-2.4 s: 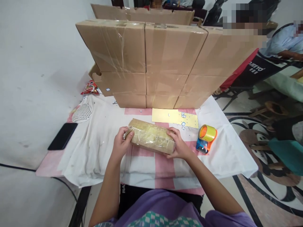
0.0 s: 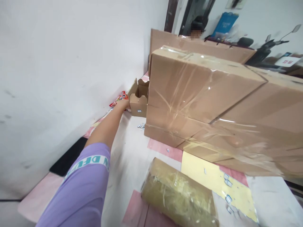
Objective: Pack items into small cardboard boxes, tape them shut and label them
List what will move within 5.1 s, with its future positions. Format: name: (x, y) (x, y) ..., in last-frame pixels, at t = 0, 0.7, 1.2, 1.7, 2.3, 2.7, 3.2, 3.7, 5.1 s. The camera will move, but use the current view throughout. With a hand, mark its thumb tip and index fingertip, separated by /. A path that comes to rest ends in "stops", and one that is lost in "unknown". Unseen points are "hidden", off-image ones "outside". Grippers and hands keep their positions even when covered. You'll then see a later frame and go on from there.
small taped cardboard box: hidden hidden (182, 202) outside outside outside outside outside outside
green and white drink carton: hidden hidden hidden (138, 192) (138, 192) (138, 192) (138, 192) (131, 177) outside

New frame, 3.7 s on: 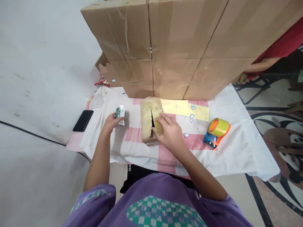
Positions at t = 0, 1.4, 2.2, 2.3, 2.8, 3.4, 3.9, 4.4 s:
small taped cardboard box: (152, 120) (150, 119) (150, 113) (151, 113) (147, 114) (143, 116) (146, 115) (149, 112)
green and white drink carton: (120, 115) (149, 154) (156, 144) (158, 140) (164, 136) (165, 134) (184, 127) (180, 129)
left hand: (125, 116)/(121, 114) (139, 131)/(143, 122) (144, 126)/(146, 118) (146, 126)/(148, 119) (148, 123)/(151, 124) (150, 130)/(155, 120) (150, 126)/(150, 122) (148, 124)/(152, 123)
right hand: (154, 128)/(155, 120) (149, 162)/(155, 153) (160, 150)/(164, 146) (160, 147)/(164, 143) (168, 143)/(166, 149) (169, 141)/(166, 143) (178, 128)/(187, 120) (178, 136)/(182, 120)

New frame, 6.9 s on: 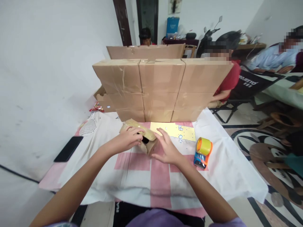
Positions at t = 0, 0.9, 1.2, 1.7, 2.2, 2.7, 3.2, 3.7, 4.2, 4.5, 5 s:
small taped cardboard box: (140, 137) (186, 142) (249, 124) (211, 107) (210, 115) stops
cardboard box with notched flaps: (105, 100) (105, 100) (105, 100) (105, 100) (105, 100) (105, 96) (87, 110) (140, 153) (151, 153) (152, 153) (156, 155)
left hand: (140, 142)/(140, 143) (155, 160)/(165, 159) (158, 166)/(160, 166) (159, 166)/(158, 166) (138, 148)/(138, 149) (104, 100)/(103, 93) (74, 111)/(75, 109) (121, 154)/(119, 153) (129, 150)/(130, 146) (128, 154)/(129, 152) (131, 153)/(132, 149)
right hand: (151, 155)/(153, 134) (195, 166)/(218, 150) (240, 139)/(280, 134) (204, 119)/(221, 114) (183, 143)/(182, 138) (152, 155)/(149, 147) (155, 153)/(153, 147) (156, 165)/(159, 142) (170, 166)/(164, 144) (180, 159)/(178, 148) (181, 160)/(172, 152)

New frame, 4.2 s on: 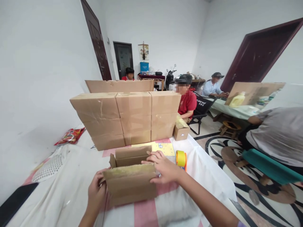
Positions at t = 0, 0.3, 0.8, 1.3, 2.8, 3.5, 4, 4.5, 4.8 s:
cardboard box with notched flaps: (131, 176) (132, 175) (136, 176) (138, 174) (127, 163) (127, 163) (136, 172) (143, 172) (142, 172)
red food packet: (70, 136) (70, 136) (70, 136) (70, 136) hidden (41, 138) (114, 144) (141, 169) (142, 170)
left hand: (107, 180)/(107, 176) (105, 186)/(106, 183) (108, 184)/(111, 178) (107, 186)/(110, 178) unknown
right hand: (151, 184)/(143, 162) (160, 174)/(156, 164) (159, 174)/(150, 168) (169, 172)/(164, 160) unknown

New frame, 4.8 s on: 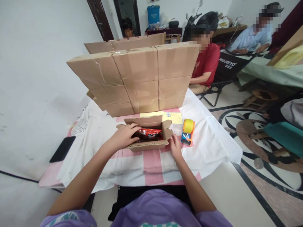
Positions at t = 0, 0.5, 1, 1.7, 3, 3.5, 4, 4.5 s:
cardboard box with notched flaps: (147, 134) (147, 135) (147, 136) (147, 139) stops
orange and blue tape dispenser with yellow tape: (187, 132) (187, 132) (187, 132) (187, 132) (184, 137) (179, 151) (180, 150) (183, 159)
left hand: (139, 138)/(144, 130) (144, 129)/(143, 132) (120, 156)/(114, 131) (132, 138)/(132, 129) (143, 143)/(144, 137) (160, 156)/(161, 151) (177, 168)/(176, 173) (177, 177)/(175, 180)
right hand: (171, 137)/(168, 135) (170, 138)/(168, 135) (173, 136)/(166, 129) (161, 127)/(163, 116) (185, 135)/(183, 132) (189, 151)/(179, 147) (192, 150)/(181, 149) (200, 162)/(186, 160)

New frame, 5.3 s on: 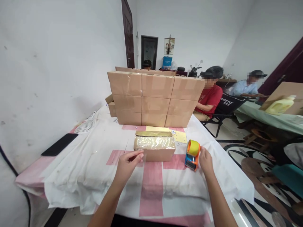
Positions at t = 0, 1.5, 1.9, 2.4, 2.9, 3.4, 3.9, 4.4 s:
cardboard box with notched flaps: (154, 146) (155, 145) (154, 145) (152, 146) (169, 139) (160, 148) (143, 148) (146, 148)
left hand: (143, 155)/(143, 152) (146, 150)/(151, 141) (146, 149)/(153, 143) (143, 149)/(150, 144) (137, 154)/(136, 143) (139, 157)/(138, 149) (126, 154)/(125, 150) (125, 154)/(125, 149)
right hand: (201, 146)/(197, 149) (156, 135)/(156, 137) (170, 133)/(170, 129) (165, 162)/(173, 133) (193, 150)/(191, 135) (177, 161)/(187, 137) (178, 130)/(177, 125) (174, 135)/(174, 134)

